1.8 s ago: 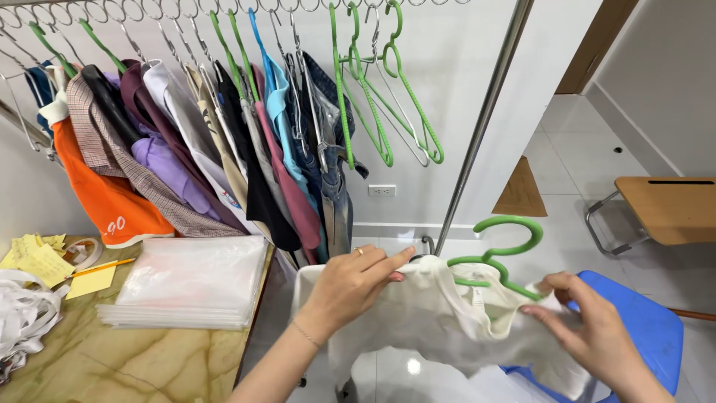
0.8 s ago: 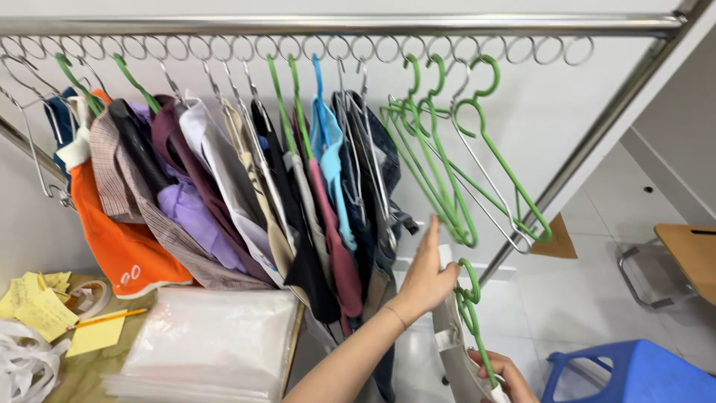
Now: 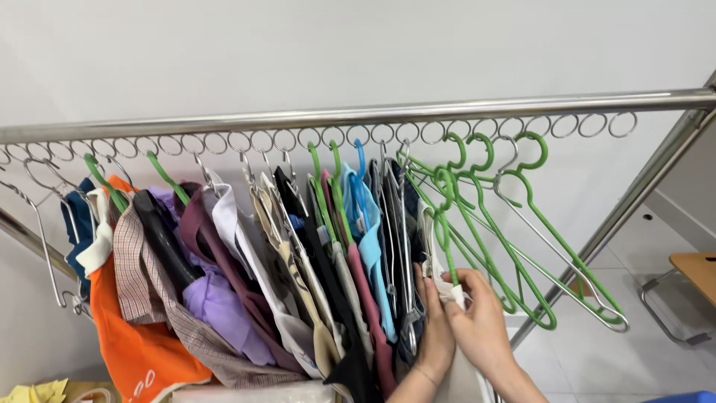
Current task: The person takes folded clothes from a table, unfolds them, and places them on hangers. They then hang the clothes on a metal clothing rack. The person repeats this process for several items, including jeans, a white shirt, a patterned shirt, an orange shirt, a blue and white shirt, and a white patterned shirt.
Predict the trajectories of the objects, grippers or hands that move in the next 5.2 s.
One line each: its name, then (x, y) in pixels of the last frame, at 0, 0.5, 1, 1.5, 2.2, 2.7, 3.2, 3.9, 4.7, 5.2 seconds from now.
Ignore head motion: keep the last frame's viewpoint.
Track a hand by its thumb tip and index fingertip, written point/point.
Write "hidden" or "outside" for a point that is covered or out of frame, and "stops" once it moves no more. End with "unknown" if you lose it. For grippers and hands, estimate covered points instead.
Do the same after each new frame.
white T-shirt: (453, 330) (457, 314) (448, 280) (464, 305) (476, 343) stops
green plastic hanger: (444, 227) (442, 186) (434, 182) stops
left hand: (432, 285)/(420, 265) (436, 282)/(426, 266) (451, 317)/(449, 309) (466, 382)/(447, 355) outside outside outside outside outside outside
right hand: (452, 302)/(444, 280) (446, 251)/(438, 232) (453, 279)/(454, 251) (495, 378)/(499, 371) outside outside outside outside outside outside

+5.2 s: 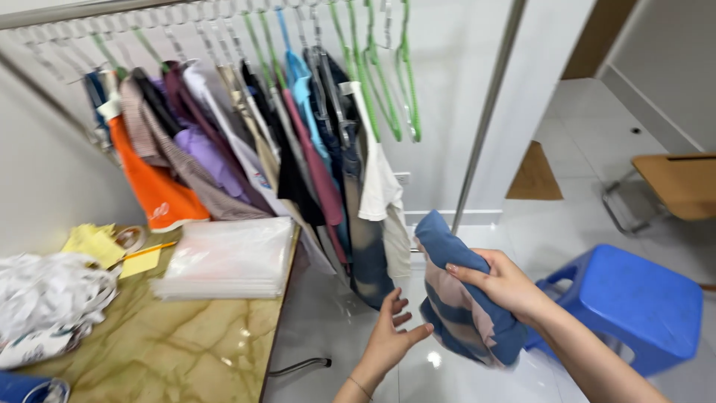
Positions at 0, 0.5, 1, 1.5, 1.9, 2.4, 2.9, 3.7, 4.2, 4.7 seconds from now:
pink and blue striped shirt: (464, 297) (481, 218) (472, 277) (493, 307) (486, 309) (475, 339) (413, 366) (503, 318) (498, 322) (414, 246)
left hand: (432, 327)/(399, 291) (420, 336)/(368, 282) (431, 258)/(438, 266) (496, 264)/(498, 272) (498, 315)/(485, 283) (465, 278)/(466, 298) (466, 303)/(433, 315) (432, 309)/(427, 308) (412, 283)/(422, 274) (345, 229)/(359, 209)
right hand: (448, 267)/(466, 279) (572, 169)/(540, 161) (558, 243)/(564, 216) (524, 264)/(516, 265) (491, 237)/(496, 255) (511, 289)/(493, 298) (471, 283)/(473, 306) (571, 229)/(572, 244) (572, 246)/(592, 273) (472, 221)/(495, 229)

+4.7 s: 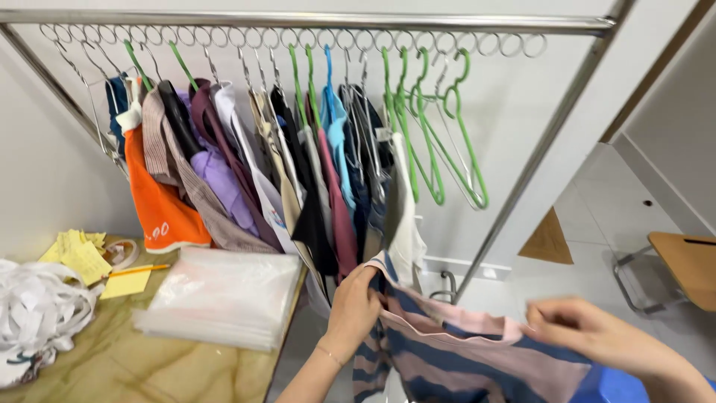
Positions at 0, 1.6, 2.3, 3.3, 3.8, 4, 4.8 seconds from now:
pink and blue striped shirt: (464, 358) (411, 380) outside outside (459, 313) (443, 277) (404, 189)
green plastic hanger: (404, 118) (507, 335) (593, 367) (575, 362) (507, 268) (481, 232) (416, 142)
left hand: (366, 297)/(384, 274) (408, 316)/(403, 303) (492, 376)/(452, 366) (469, 351)/(461, 340) (440, 234)/(407, 227) (447, 224)/(414, 197) (402, 189)/(396, 181)
right hand: (522, 321)/(551, 338) outside (695, 400)/outside (605, 402)/outside unknown

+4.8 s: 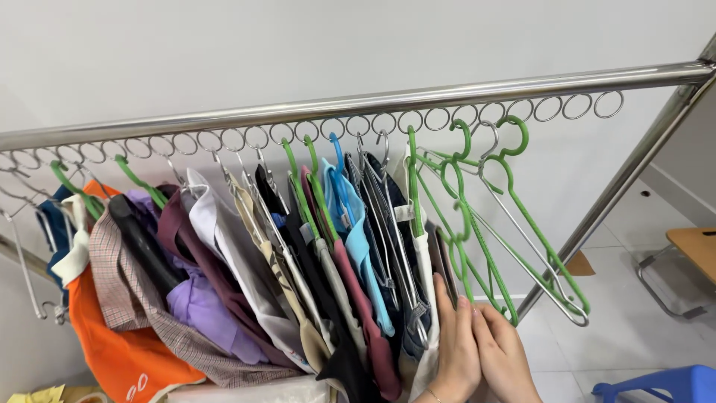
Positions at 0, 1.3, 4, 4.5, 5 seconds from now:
pink and blue striped shirt: (450, 285) (457, 300) hidden outside outside
green plastic hanger: (459, 229) (436, 189) hidden hidden (459, 192)
left hand: (457, 298)/(435, 275) (455, 337)/(456, 311) outside outside outside
right hand: (473, 310)/(466, 327) (472, 342)/(471, 302) unknown

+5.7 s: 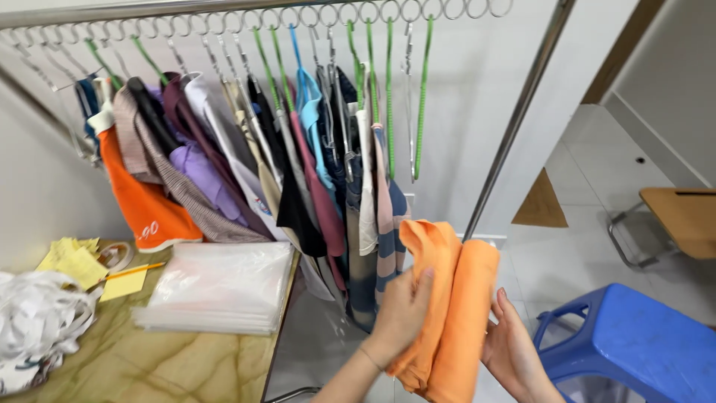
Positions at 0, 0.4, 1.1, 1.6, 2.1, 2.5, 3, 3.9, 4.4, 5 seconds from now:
light orange printed shirt: (445, 308) (427, 269) (412, 258) (495, 300) (469, 321) (467, 312) (456, 334) (419, 288) (331, 253) (345, 227)
left hand: (429, 270)/(422, 293) (423, 238)/(420, 262) (374, 198)/(393, 196) (422, 274)/(417, 301) (490, 301)/(484, 309) (489, 331)/(495, 317) (440, 283)/(467, 321) (348, 242)/(345, 229) (314, 191)/(314, 183) (328, 183)/(331, 180)
right hand: (497, 292)/(468, 295) (466, 318)/(448, 326) (406, 368)/(403, 380) (468, 326)/(465, 300) (495, 326)/(497, 304) (493, 321)/(478, 299) (464, 327)/(447, 313) (482, 307)/(500, 326) (395, 151)/(415, 131) (403, 142)/(393, 134)

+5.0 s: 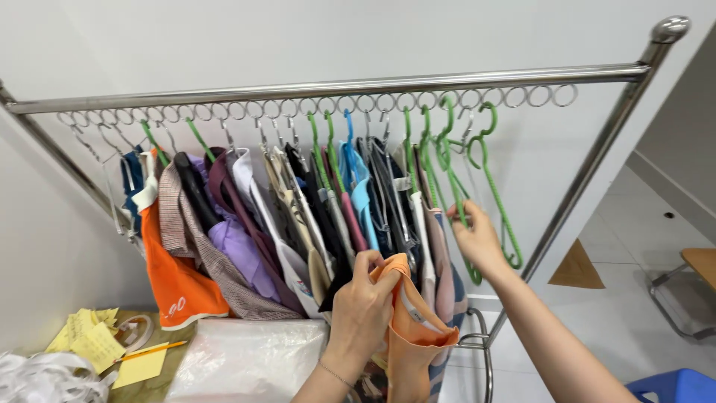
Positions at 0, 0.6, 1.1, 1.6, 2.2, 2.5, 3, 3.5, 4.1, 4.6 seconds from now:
light orange printed shirt: (412, 336) (457, 382) (494, 380) outside outside outside outside outside outside outside
green plastic hanger: (451, 174) (532, 278) (626, 399) outside outside outside (549, 395) (526, 398) outside (586, 387)
left hand: (388, 279)/(393, 277) (425, 333)/(433, 305) (555, 394)/(562, 371) (533, 352)/(504, 351) outside/(586, 389) outside outside (400, 397)/(363, 389) (503, 402)/(502, 384) (510, 315)/(486, 273)

